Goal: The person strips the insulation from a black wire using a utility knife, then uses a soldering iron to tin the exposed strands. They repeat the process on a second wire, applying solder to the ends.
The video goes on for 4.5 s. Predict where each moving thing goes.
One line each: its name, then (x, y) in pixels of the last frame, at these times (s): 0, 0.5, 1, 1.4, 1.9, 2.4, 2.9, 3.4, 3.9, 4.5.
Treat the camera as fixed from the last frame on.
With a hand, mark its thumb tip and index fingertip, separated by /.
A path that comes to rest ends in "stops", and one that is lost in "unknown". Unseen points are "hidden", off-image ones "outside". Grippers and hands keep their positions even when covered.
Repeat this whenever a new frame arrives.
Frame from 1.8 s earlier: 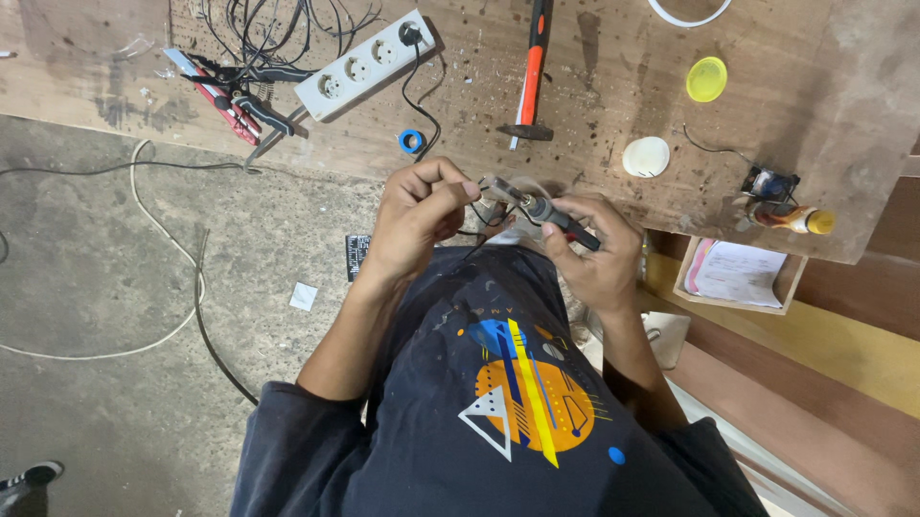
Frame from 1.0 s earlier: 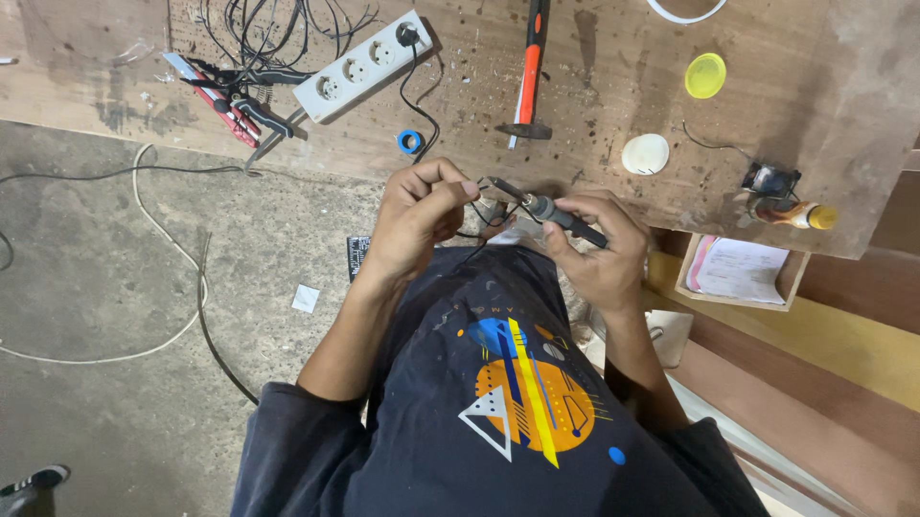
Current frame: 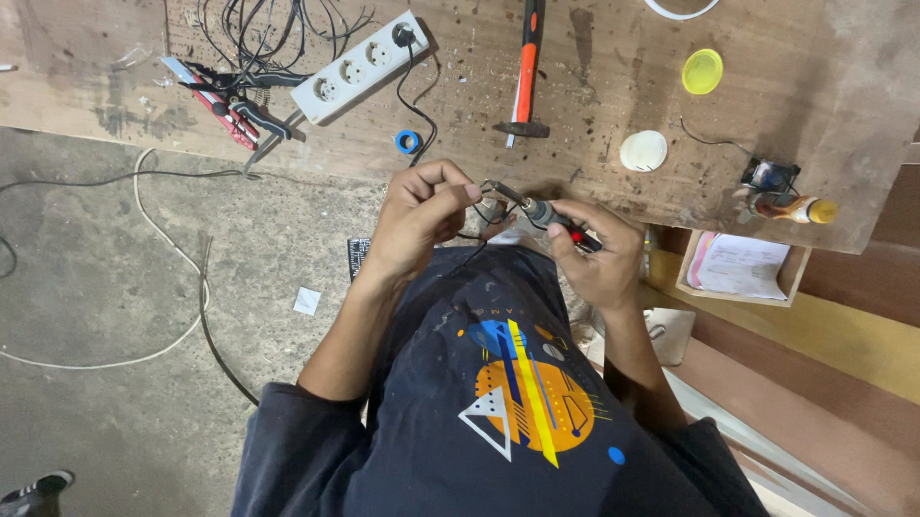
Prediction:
right hand: (549, 223)/(550, 206) (551, 226)/(554, 206) (545, 225)/(554, 207) (546, 224)/(557, 208) (547, 222)/(559, 207) (547, 220)/(557, 203) (551, 217)/(562, 203) stops

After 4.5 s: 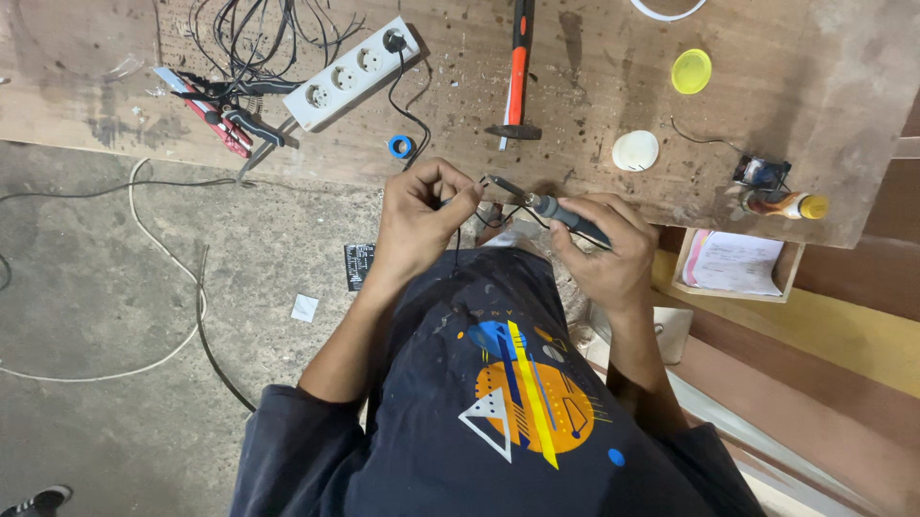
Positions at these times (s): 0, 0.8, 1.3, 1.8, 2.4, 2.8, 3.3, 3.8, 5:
gray soldering iron: (551, 208) (554, 208) (553, 208) (552, 211) (560, 205) (582, 190) (572, 203) (564, 195) (565, 185)
short black wire: (459, 224) (459, 224) (457, 227) (455, 230) (457, 228) (463, 209) (470, 198) (467, 190) (466, 182)
left hand: (478, 190)/(474, 193) (477, 191)/(474, 192) (479, 190)/(476, 191) (477, 192)/(475, 192) (480, 191)/(479, 193) (477, 183)/(476, 189) (487, 175)/(486, 175) (486, 167)/(483, 166) (485, 154)/(482, 157)
right hand: (553, 216)/(560, 205) (556, 215)/(567, 203) (555, 215)/(566, 203) (554, 218)/(565, 207) (563, 214)/(571, 198) (587, 201)/(596, 179) (572, 211)/(586, 195) (566, 200)/(575, 186) (563, 192)/(573, 175)

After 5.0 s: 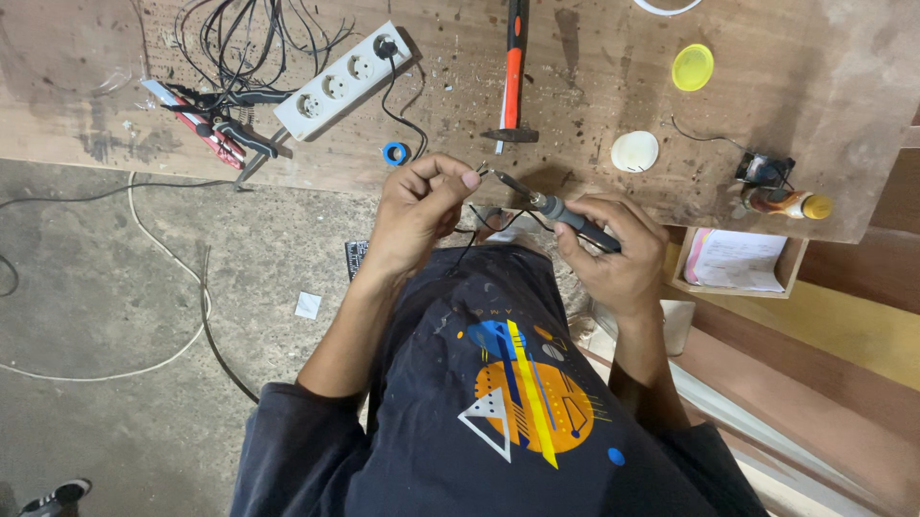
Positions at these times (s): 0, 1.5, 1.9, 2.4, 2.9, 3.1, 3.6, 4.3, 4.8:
gray soldering iron: (558, 210) (559, 208) (575, 210) (547, 236) (535, 251) (536, 262) (545, 254) stops
short black wire: (459, 207) (460, 210) (466, 204) (481, 213) (505, 233) (507, 243) (503, 237) stops
left hand: (476, 179)/(474, 181) (478, 181)/(475, 184) (474, 185)/(476, 188) (481, 201)/(485, 206) (507, 222)/(510, 223) (509, 230)/(512, 230) (506, 220)/(508, 221) (500, 229)/(502, 229) (500, 226)/(502, 228)
right hand: (556, 216)/(566, 200) (556, 216)/(569, 203) (581, 221)/(588, 200) (550, 248)/(549, 239) (539, 257)/(524, 262) (542, 265)/(525, 270) (537, 261)/(545, 262) (544, 258)/(538, 258) (554, 257)/(531, 263)

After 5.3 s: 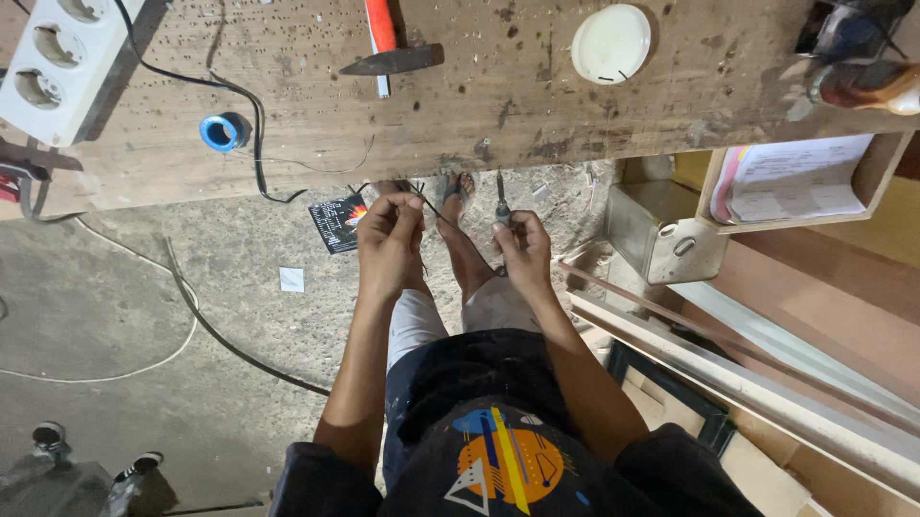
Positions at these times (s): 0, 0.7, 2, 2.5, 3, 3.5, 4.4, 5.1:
gray soldering iron: (503, 214) (506, 213) (497, 232) (504, 244) (355, 256) (52, 328) outside outside
short black wire: (418, 223) (419, 222) (427, 224) (410, 217) (316, 309) (77, 375) outside outside
red utility knife: (7, 188) (7, 188) (7, 188) (7, 188) (7, 188) (7, 188) outside outside
left hand: (418, 200)/(421, 201) (418, 201)/(421, 202) (429, 206)/(434, 206) (425, 210)/(421, 214) (352, 290)/(342, 279) (69, 360)/(83, 340) outside outside
right hand: (497, 225)/(504, 221) (491, 222)/(513, 220) (496, 245)/(492, 244) (506, 249)/(486, 248) (356, 259)/(355, 263) outside outside outside

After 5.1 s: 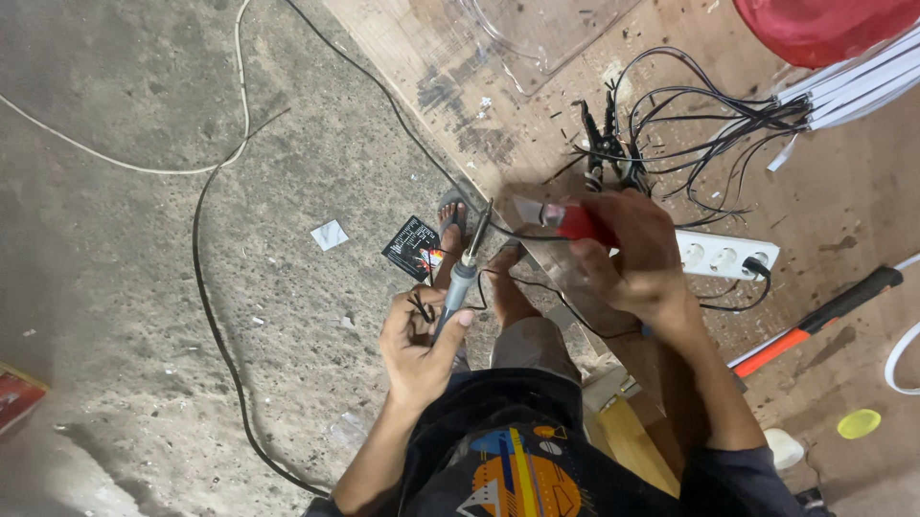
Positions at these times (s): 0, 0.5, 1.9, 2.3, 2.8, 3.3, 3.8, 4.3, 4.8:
gray soldering iron: (461, 279) (470, 276) (498, 297) (495, 292) (494, 306) (496, 305) (502, 318) (498, 314) (491, 314)
short black wire: (421, 307) (432, 306) (463, 307) (467, 303) (465, 309) (469, 310) (463, 319) (454, 320) (445, 327)
red utility knife: (572, 220) (577, 208) (606, 241) (600, 228) (618, 234) (605, 247) (632, 260) (631, 266) (636, 251)
left hand: (462, 317)/(439, 300) (470, 314)/(451, 297) (483, 322)/(497, 314) (478, 315)/(501, 313) (478, 324)/(507, 326) (480, 325)/(507, 328) (489, 339)/(502, 323) (484, 340)/(486, 317) (483, 341)/(476, 317)
right hand: (568, 250)/(564, 212) (583, 225)/(576, 195) (603, 276)/(588, 241) (601, 247)/(591, 213) (613, 264)/(601, 219) (598, 268)/(595, 229) (623, 281)/(608, 241) (626, 284)/(613, 246) (636, 255)/(623, 234)

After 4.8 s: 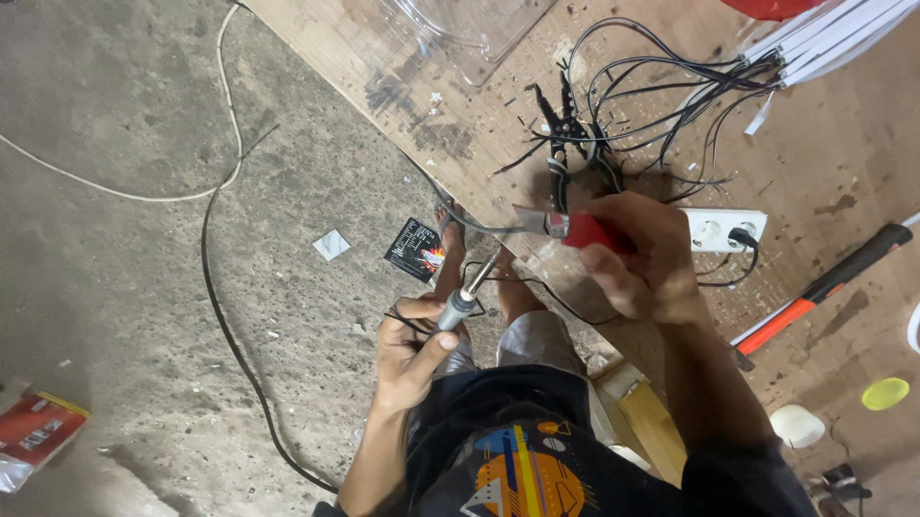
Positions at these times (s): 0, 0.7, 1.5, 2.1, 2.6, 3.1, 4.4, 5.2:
gray soldering iron: (457, 307) (459, 306) (457, 288) (463, 276) (478, 249) (553, 280) (788, 486) (735, 410)
short black wire: (411, 325) (409, 323) (408, 333) (417, 320) (437, 288) (500, 316) (746, 449) (702, 381)
red utility knife: (582, 230) (574, 257) (568, 238) (573, 193) (505, 166) (495, 176) stops
left hand: (450, 335)/(442, 312) (457, 336)/(440, 313) (459, 309)/(438, 298) (465, 301)/(443, 290) (473, 286)/(458, 267) (544, 318)/(527, 289) (750, 449)/(746, 449) (707, 384)/(711, 379)
right hand: (585, 234)/(575, 214) (579, 279)/(569, 239) (566, 265)/(578, 228) (571, 207)/(570, 190) (507, 196)/(515, 161) (553, 310)/(554, 294) (793, 495)/(787, 471) (737, 409)/(734, 401)

